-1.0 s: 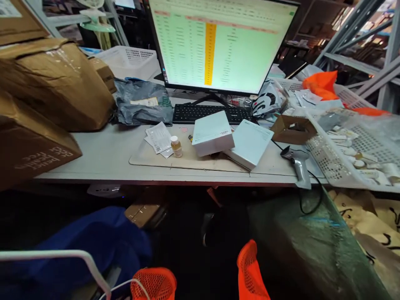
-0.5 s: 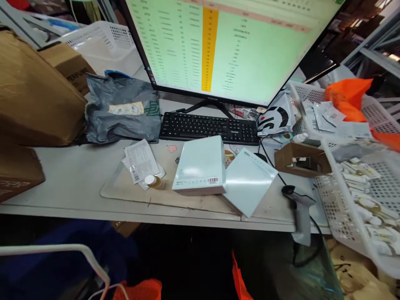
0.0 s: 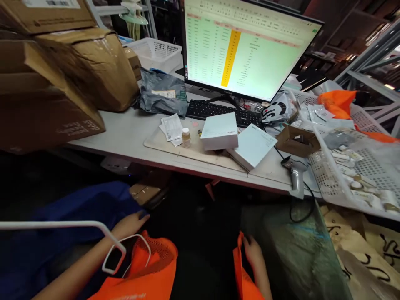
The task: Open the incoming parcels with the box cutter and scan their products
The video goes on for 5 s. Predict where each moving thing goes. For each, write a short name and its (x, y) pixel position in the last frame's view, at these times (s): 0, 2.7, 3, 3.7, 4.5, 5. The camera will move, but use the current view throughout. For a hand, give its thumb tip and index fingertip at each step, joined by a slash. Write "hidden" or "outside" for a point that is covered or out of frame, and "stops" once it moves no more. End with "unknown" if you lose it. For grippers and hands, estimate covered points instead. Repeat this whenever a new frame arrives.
stack of white sachets: (173, 129) (174, 130) (179, 137) (187, 124) (195, 145) (186, 132)
grey barcode scanner: (296, 175) (236, 196) (228, 199) (225, 200) (223, 182) (291, 174)
left hand: (150, 219)/(150, 215) (165, 135)/(178, 128) (165, 134)/(184, 128) (185, 127)/(183, 125) (199, 146)/(195, 146) (187, 135)/(191, 127)

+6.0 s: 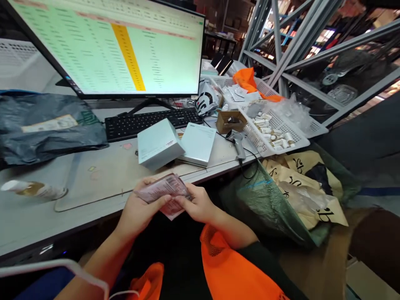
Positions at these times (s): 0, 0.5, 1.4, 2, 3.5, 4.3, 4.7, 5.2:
stack of white sachets: (166, 193) (247, 80) hidden hidden hidden hidden hidden hidden
small bottle with white cap: (34, 189) (9, 196) (276, 133) hidden hidden hidden hidden hidden
grey barcode scanner: (238, 145) (238, 145) (238, 145) (236, 145) (226, 149) (214, 168) (237, 175) (234, 187)
thick pale blue product box: (159, 144) (159, 144) (159, 144) (119, 149) (61, 168) stops
pale blue product box: (198, 143) (198, 143) (198, 143) (198, 143) (198, 143) (187, 145) (164, 162) (159, 164)
left hand: (172, 194)/(161, 184) (59, 189)/(3, 188) (141, 154)/(132, 146) (131, 173)/(107, 163) (159, 187)/(158, 175) (180, 148)/(163, 137) (145, 164)/(129, 138) (148, 147)/(155, 133)
right hand: (174, 200)/(173, 194) (242, 86)/(239, 86) (273, 130)/(274, 127) (233, 150)/(238, 146) (221, 143)/(222, 140) (209, 174)/(206, 165) (229, 181)/(228, 174) (227, 193)/(227, 186)

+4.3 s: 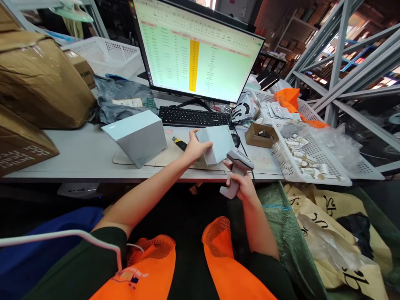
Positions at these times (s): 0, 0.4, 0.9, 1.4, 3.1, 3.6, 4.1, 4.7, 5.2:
grey barcode scanner: (236, 171) (256, 185) (249, 197) (255, 190) (238, 179) (262, 156) (263, 164) stops
pale blue product box: (216, 143) (195, 151) (190, 152) (192, 151) (189, 152) (186, 171) stops
left hand: (211, 144)/(200, 131) (183, 147)/(178, 124) (188, 135)/(196, 126) (193, 134)/(198, 127) (199, 133)/(195, 120) (171, 153)/(167, 155) (165, 154)/(163, 156) stops
right hand: (230, 174)/(229, 166) (246, 188)/(247, 181) (240, 200)/(242, 194) (248, 191)/(249, 188) (233, 191)/(236, 190) (245, 147)/(248, 146) (211, 125)/(215, 124) (212, 127)/(215, 124) (210, 126)/(212, 126)

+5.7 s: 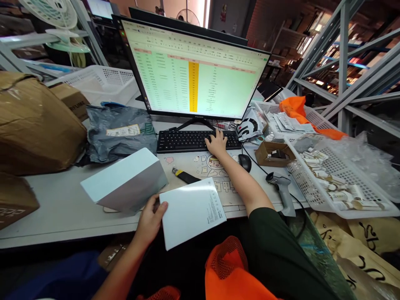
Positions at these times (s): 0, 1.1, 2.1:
left hand: (166, 199)/(165, 196) (166, 200)/(165, 197) (165, 207)/(165, 200)
right hand: (206, 138)/(210, 135) (215, 150)/(218, 146) (215, 212)/(217, 188)

